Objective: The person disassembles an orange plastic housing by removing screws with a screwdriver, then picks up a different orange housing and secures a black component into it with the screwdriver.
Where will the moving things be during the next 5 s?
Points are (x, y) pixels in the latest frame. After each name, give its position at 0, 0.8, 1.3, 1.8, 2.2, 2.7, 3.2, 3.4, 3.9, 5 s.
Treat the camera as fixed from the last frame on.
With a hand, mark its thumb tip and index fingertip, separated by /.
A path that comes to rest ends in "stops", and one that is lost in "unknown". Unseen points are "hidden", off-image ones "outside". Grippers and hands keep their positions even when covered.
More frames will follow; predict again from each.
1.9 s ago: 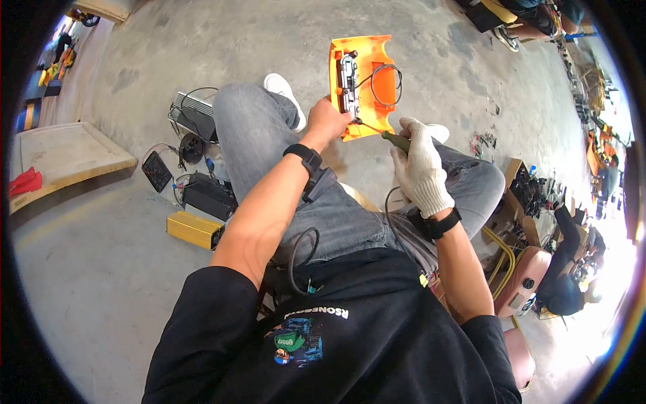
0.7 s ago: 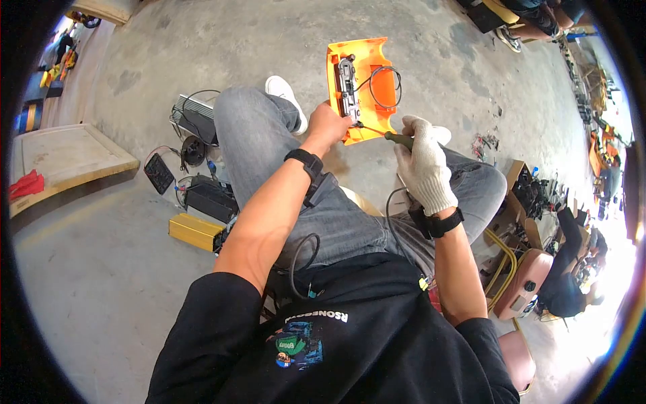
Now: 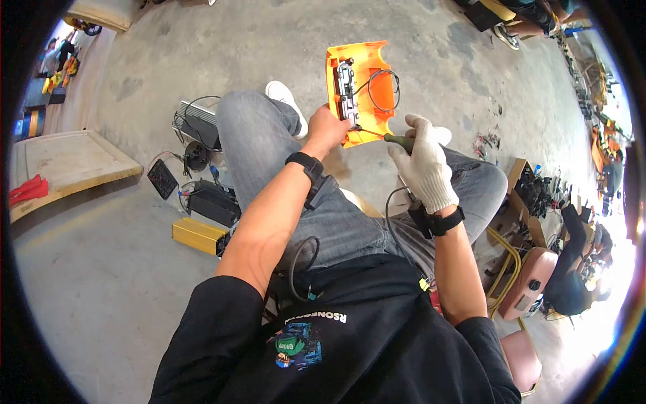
orange plastic housing with black component and cable: (360, 94) (361, 94) (361, 94) (359, 95) (350, 90) (291, 52) (277, 62) (278, 66) (278, 75) (377, 105)
green-handled screwdriver: (393, 138) (390, 140) (387, 139) (387, 140) (422, 125) (389, 119) (329, 68) hidden hidden (446, 135)
left hand: (351, 122)/(344, 113) (349, 122)/(343, 114) (348, 122)/(341, 114) (348, 124)/(341, 115) (344, 122)/(338, 116) (296, 75)/(291, 68) (279, 91)/(275, 73) (274, 69)/(267, 71) (271, 76)/(264, 80) (360, 130)/(360, 118)
right hand: (401, 139)/(414, 120) (396, 140)/(412, 117) (394, 140)/(413, 116) (394, 140)/(411, 119) (438, 124)/(429, 128) (380, 117)/(373, 119) (322, 142)/(320, 142) (313, 145)/(314, 142) (316, 137)/(318, 141) (442, 118)/(438, 116)

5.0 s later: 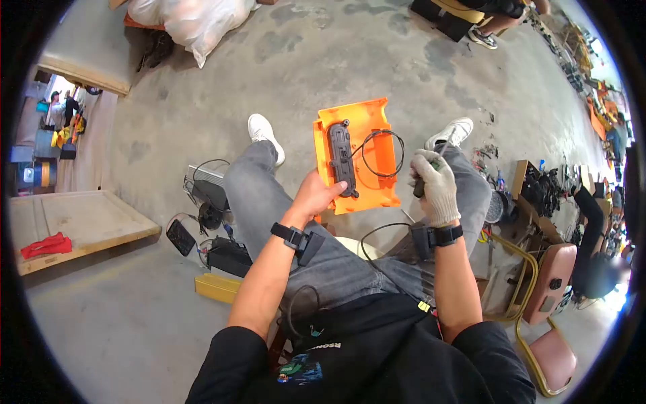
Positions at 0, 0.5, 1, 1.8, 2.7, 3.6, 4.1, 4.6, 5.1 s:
orange plastic housing with black component and cable: (358, 157) (370, 174) (359, 187) (362, 188) (367, 188) (364, 199) stops
green-handled screwdriver: (426, 172) (426, 165) (415, 170) (398, 161) (399, 162) (393, 171) stops
left hand: (345, 184)/(345, 171) (357, 192)/(354, 166) (341, 175)/(340, 168) (350, 179)/(343, 168) (356, 186)/(349, 153) (361, 182)/(358, 166) (351, 182)/(352, 170) (356, 182)/(355, 171) (357, 184)/(360, 170)
right hand: (418, 156)/(416, 154) (407, 165)/(404, 163) (399, 172)/(395, 170) (380, 162)/(380, 161) (378, 165)/(378, 161) (373, 178)/(373, 175) (376, 179)/(374, 176) (371, 181)/(373, 171) (373, 180)/(376, 177)

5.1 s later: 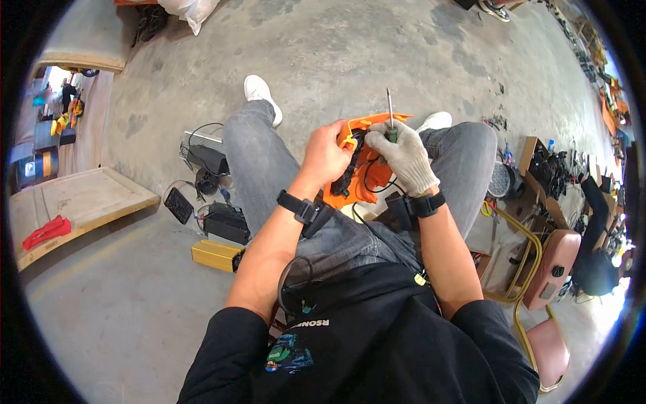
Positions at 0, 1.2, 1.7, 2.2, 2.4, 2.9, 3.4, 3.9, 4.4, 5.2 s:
orange plastic housing with black component and cable: (360, 162) (359, 160) (356, 161) (358, 161) (358, 160) (345, 138) (327, 113) (339, 134) (343, 138) (342, 141)
green-handled screwdriver: (392, 131) (387, 134) (377, 135) (372, 135) (373, 135) (386, 135) (409, 130) (377, 137) stops
left hand: (352, 141)/(355, 127) (352, 138)/(353, 127) (352, 139)/(352, 127) (354, 140)/(354, 129) (349, 141)/(352, 129) (323, 119)/(325, 107) (296, 100)/(294, 87) (323, 122)/(325, 104) (328, 123)/(326, 109) (326, 126)/(326, 112)
right hand: (369, 137)/(373, 134) (366, 137)/(368, 134) (364, 137)/(373, 131) (363, 137)/(372, 134) (361, 137)/(372, 135) (385, 149)/(389, 123) (416, 143)/(416, 126) (384, 155)/(389, 136) stops

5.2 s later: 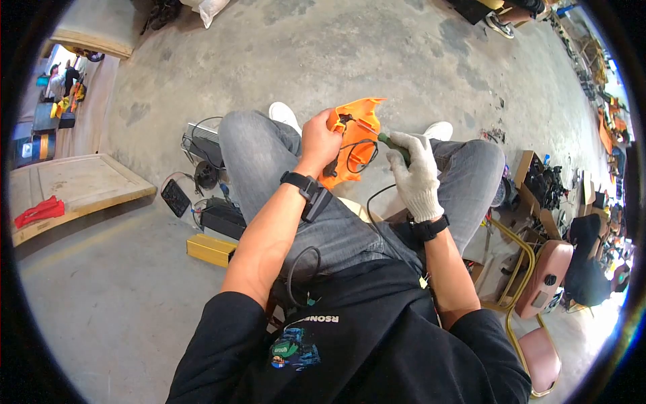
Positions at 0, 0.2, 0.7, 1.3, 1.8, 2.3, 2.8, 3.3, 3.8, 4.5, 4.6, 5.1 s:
right hand: (394, 154)/(399, 137) (389, 158)/(397, 141) (395, 152)/(408, 133) (392, 152)/(409, 133) (394, 154)/(411, 138) (395, 152)/(412, 137) (397, 148)/(412, 132) (396, 149)/(410, 135) (397, 149)/(406, 140) (400, 148)/(405, 140) (399, 149)/(403, 147) (394, 151)/(404, 137)

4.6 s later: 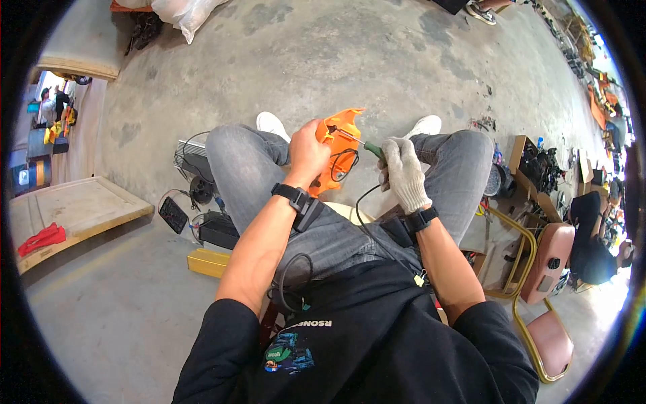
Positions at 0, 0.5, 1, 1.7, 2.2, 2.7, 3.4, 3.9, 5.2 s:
orange plastic housing with black component and cable: (337, 149) (336, 149) (336, 145) (337, 117) (347, 116) (356, 102) (342, 101) (351, 111) (348, 111)
green-handled screwdriver: (371, 147) (370, 144) (370, 147) (419, 146) (414, 147) (412, 152) (412, 150) (428, 126) (410, 142)
left hand: (324, 138)/(325, 122) (324, 136)/(323, 121) (320, 132)/(318, 116) (299, 113)/(299, 103) (306, 113)/(307, 100) (336, 124)/(340, 111) (328, 124)/(328, 108) (335, 126)/(336, 111) (338, 123)/(337, 109)
right hand: (384, 149)/(388, 146) (379, 152)/(388, 137) (384, 144)/(377, 151) (398, 143)/(395, 148) (392, 141)/(389, 139) (394, 140)/(394, 136) (400, 144)/(392, 154) (417, 123)/(414, 118) (398, 145)/(397, 144)

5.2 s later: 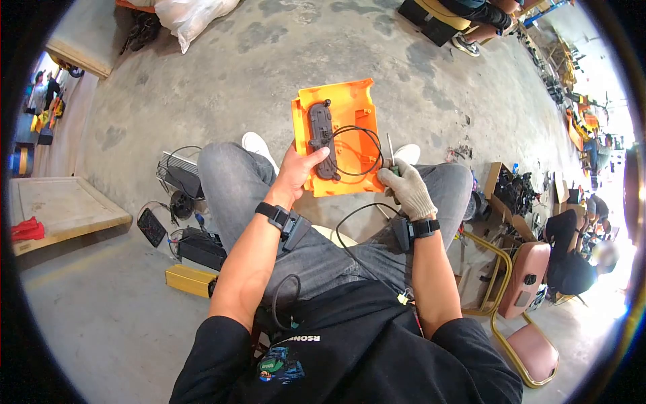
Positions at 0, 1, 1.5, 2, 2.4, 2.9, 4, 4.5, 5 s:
orange plastic housing with black component and cable: (337, 138) (348, 147) (349, 148) (350, 148) (344, 145) (340, 143) (350, 154) stops
green-handled screwdriver: (394, 170) (378, 163) (395, 162) (398, 164) (385, 168) (377, 182) (386, 177) (378, 178) (372, 185)
left hand: (328, 149)/(327, 136) (339, 161)/(330, 140) (341, 159)/(330, 143) (339, 162)/(332, 142) (336, 159)/(328, 140) (333, 157)/(323, 141) (345, 168)/(334, 152) (348, 167)/(347, 149) (344, 169)/(343, 152)
right hand: (382, 172)/(380, 171) (361, 162)/(366, 162) (378, 160)/(391, 157) (382, 161)/(388, 161) (370, 166)/(377, 166) (370, 169)/(358, 164) (375, 157)/(373, 156) (365, 164)/(363, 159) (359, 171)/(355, 167)

